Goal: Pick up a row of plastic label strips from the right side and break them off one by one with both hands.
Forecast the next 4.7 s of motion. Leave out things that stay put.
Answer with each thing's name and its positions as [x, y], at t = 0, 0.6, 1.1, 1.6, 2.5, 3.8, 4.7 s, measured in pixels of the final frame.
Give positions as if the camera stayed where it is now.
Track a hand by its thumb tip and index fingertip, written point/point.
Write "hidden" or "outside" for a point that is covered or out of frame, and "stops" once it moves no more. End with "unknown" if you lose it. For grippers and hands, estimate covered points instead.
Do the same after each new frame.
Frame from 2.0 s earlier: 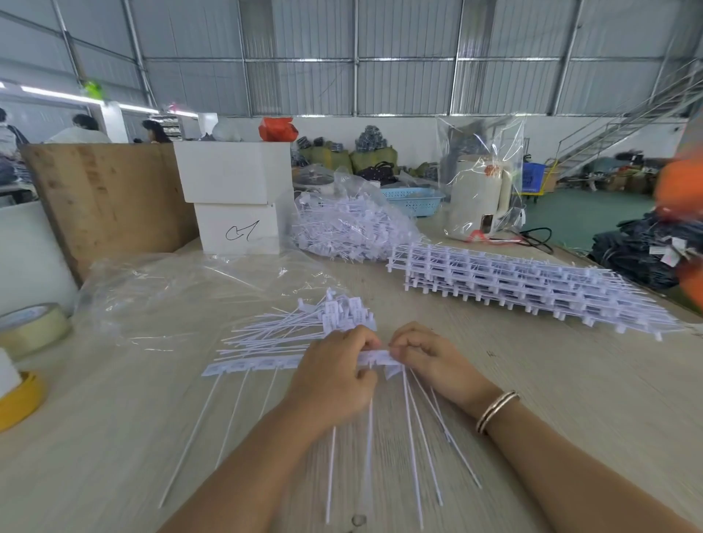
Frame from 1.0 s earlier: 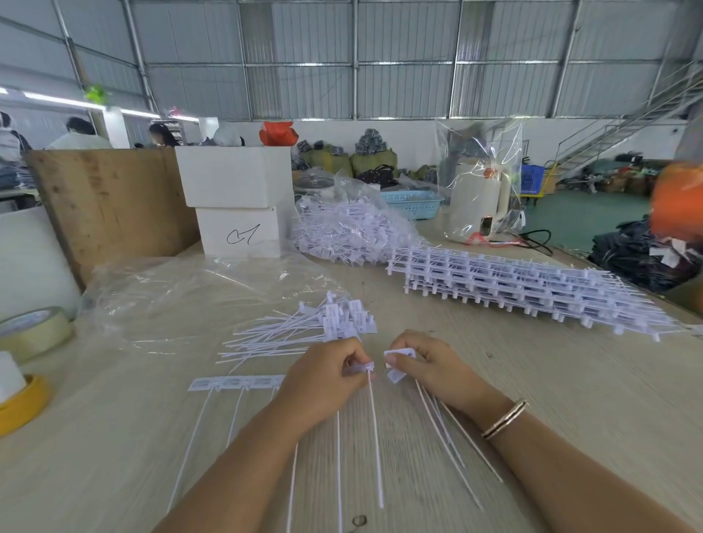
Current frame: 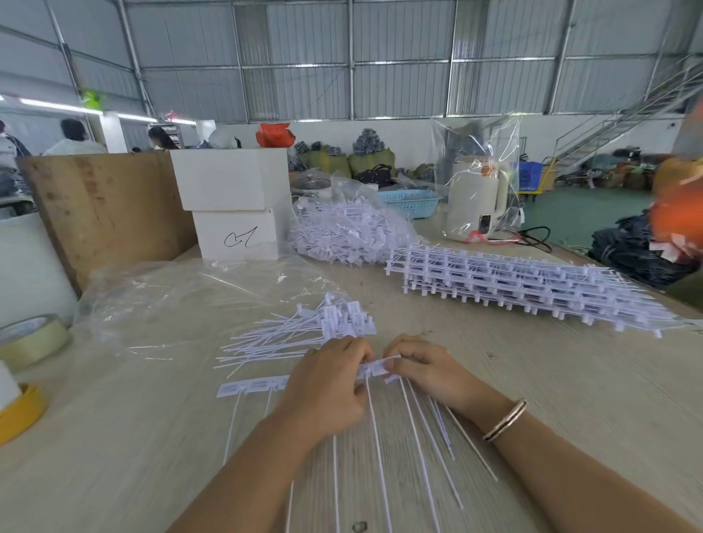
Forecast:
white plastic label strip row: [308, 379] [311, 380] [313, 383] [304, 382] [325, 373] [333, 378] [328, 379]
left hand: [367, 378]/[374, 356] [373, 370]/[374, 366] [382, 377]/[377, 373] [377, 366]/[374, 360] [383, 370]/[387, 340] [379, 373]/[379, 366] [385, 361]/[380, 362]
right hand: [381, 360]/[379, 372] [372, 370]/[373, 373] [377, 369]/[374, 373] [403, 337]/[396, 341] [380, 362]/[378, 372] [381, 366]/[375, 368] [408, 331]/[404, 342]

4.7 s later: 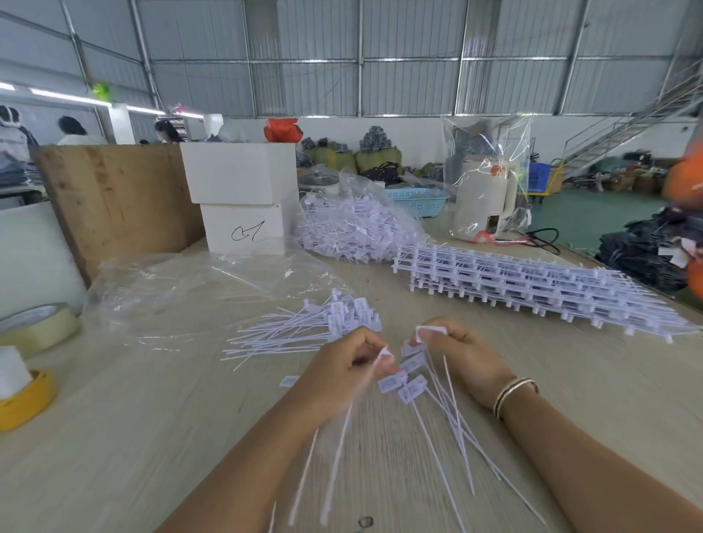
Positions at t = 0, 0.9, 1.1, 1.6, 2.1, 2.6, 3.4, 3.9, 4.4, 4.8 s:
white plastic label strip row: [335, 374] [326, 373] [338, 371] [360, 371] [342, 373] [341, 370] [371, 360] [375, 362] stops
left hand: [393, 358]/[388, 358] [376, 361]/[381, 308] [388, 371]/[399, 318] [383, 369]/[376, 368] [386, 372]/[381, 367] [374, 369]/[381, 364] [366, 368]/[386, 343] [393, 362]/[385, 351] [389, 366]/[384, 356] [390, 364]/[388, 359]
right hand: [416, 329]/[412, 339] [395, 338]/[384, 344] [382, 354]/[381, 367] [375, 367]/[382, 373] [393, 346]/[397, 352] [394, 340]/[392, 343] [397, 347]/[399, 354] [388, 354]/[391, 369] [389, 355]/[383, 360] [390, 356]/[383, 360]

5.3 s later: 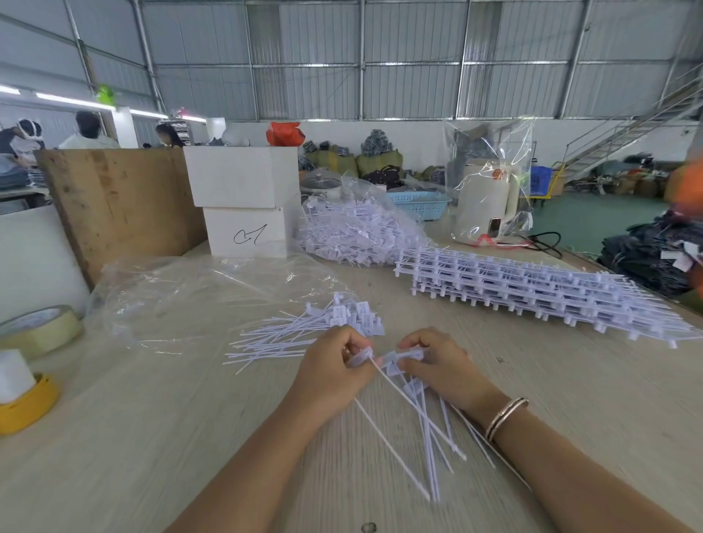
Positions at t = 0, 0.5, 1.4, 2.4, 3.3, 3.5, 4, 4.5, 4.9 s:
white plastic label strip row: [358, 358] [372, 368] [386, 360] [391, 366] [379, 372] [374, 360] hidden hidden hidden
small bunch of white label ties: [426, 404] [425, 403] [425, 403] [425, 403] [425, 403] [425, 403] [425, 403] [418, 398] [418, 389]
left hand: [379, 357]/[371, 352] [381, 369]/[384, 357] [398, 364]/[383, 353] [390, 365]/[392, 367] [380, 368]/[390, 371] [383, 367]/[386, 357] [370, 364]/[373, 325] [389, 376]/[381, 389] [411, 377]/[383, 379]
right hand: [396, 358]/[397, 352] [383, 353]/[382, 365] [390, 356]/[400, 372] [394, 359]/[389, 366] [406, 355]/[400, 359] [411, 343]/[411, 346] [416, 331]/[410, 317] [440, 410]/[465, 417] [448, 352]/[476, 362]

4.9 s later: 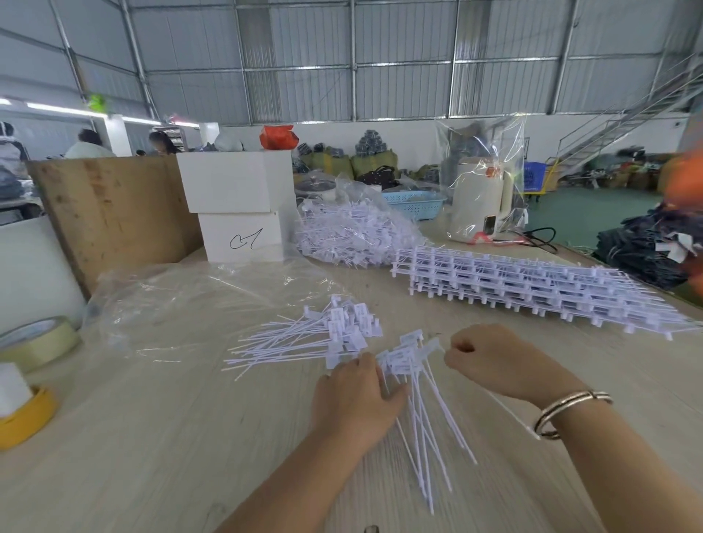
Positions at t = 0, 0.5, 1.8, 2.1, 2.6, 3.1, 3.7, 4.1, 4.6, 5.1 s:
small bunch of white label ties: [416, 390] [413, 390] [308, 317] hidden hidden hidden hidden hidden hidden hidden
white plastic label strip row: hidden hidden hidden hidden hidden hidden [484, 281] [452, 282] [445, 322] [444, 316]
white plastic label strip row: hidden hidden hidden hidden hidden hidden hidden hidden [493, 309] [478, 318]
left hand: [410, 377]/[382, 380] [401, 369]/[388, 396] [286, 327]/[290, 315] [308, 343]/[311, 305] [346, 368]/[347, 312] [430, 311]/[442, 311] [463, 278]/[465, 285] [430, 273]/[433, 280] [402, 280]/[406, 281] [407, 294]/[410, 286]
right hand: [446, 352]/[474, 360] [423, 363]/[430, 374] [468, 335]/[446, 339] [465, 337]/[442, 341] [462, 337]/[439, 343] [430, 355]/[416, 366] [429, 348]/[426, 354] [428, 350]/[408, 353] [442, 322]/[411, 325] [420, 360]/[409, 367]

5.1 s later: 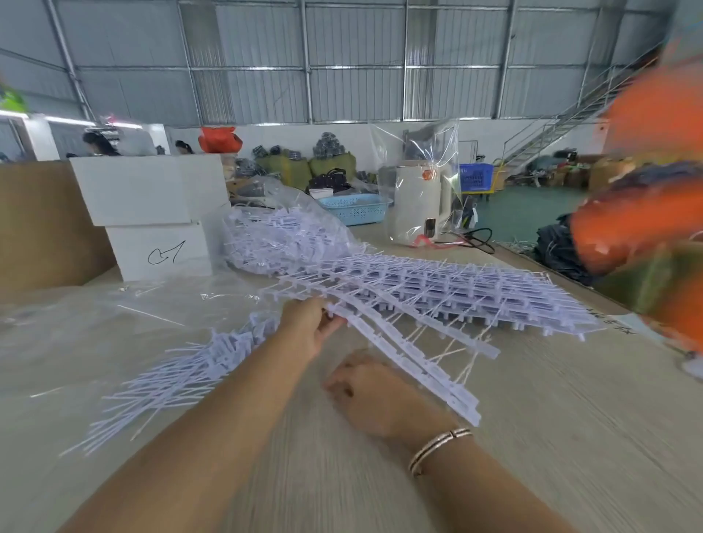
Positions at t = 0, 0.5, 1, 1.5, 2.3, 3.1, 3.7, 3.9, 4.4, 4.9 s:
white plastic label strip row: [368, 332] [336, 337] [208, 380] [197, 426] [154, 456] [116, 472] [126, 465] [141, 462] [146, 459] [149, 461]
white plastic label strip row: [395, 335] [400, 326] [417, 318] [415, 328] stops
white plastic label strip row: [412, 311] [413, 315] [432, 310] [432, 320] stops
few white label ties: hidden hidden hidden hidden hidden [341, 422] [333, 458] stops
left hand: [329, 310]/[330, 301] [325, 334]/[326, 322] [239, 315]/[261, 308] [254, 395]/[264, 421] [299, 406]/[288, 400] [290, 407]/[293, 401] [300, 406]/[294, 391] [297, 419]/[295, 397] [291, 411]/[278, 405] [296, 417]/[286, 416]
right hand: [337, 385]/[328, 392] [380, 329]/[361, 309] [383, 309]/[375, 307] [343, 357]/[332, 371] [301, 400]/[310, 417] [300, 395]/[300, 406] [292, 382]/[293, 397] [289, 404]/[293, 424] [285, 406]/[298, 412] [291, 405]/[287, 410]

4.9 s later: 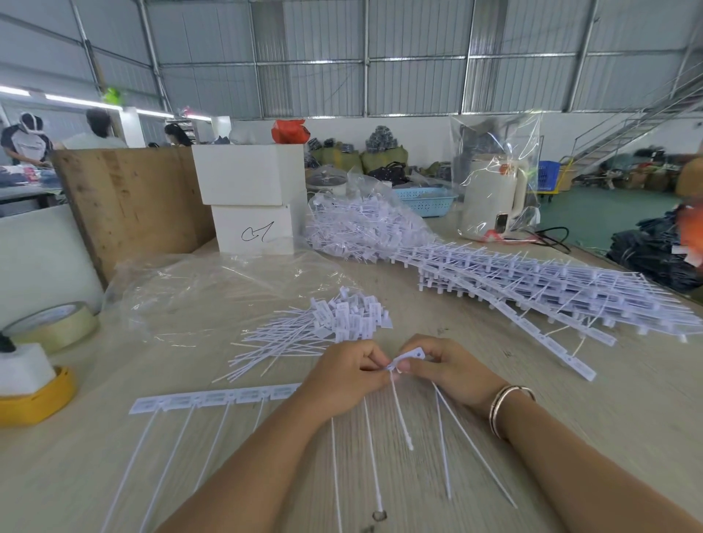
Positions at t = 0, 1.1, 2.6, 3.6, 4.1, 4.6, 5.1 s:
white plastic label strip row: [283, 391] [272, 391] [293, 393] [294, 391] [316, 376] stops
left hand: [399, 374]/[392, 371] [395, 363]/[393, 344] [397, 367]/[392, 369] [401, 366]/[406, 334] [385, 364]/[396, 351] [387, 362]/[392, 355] [401, 368]/[403, 369]
right hand: [395, 363]/[392, 367] [386, 358]/[382, 374] [396, 362]/[396, 370] [388, 361]/[383, 372] [407, 353]/[405, 364] [393, 364]/[393, 372] [397, 358]/[395, 369]

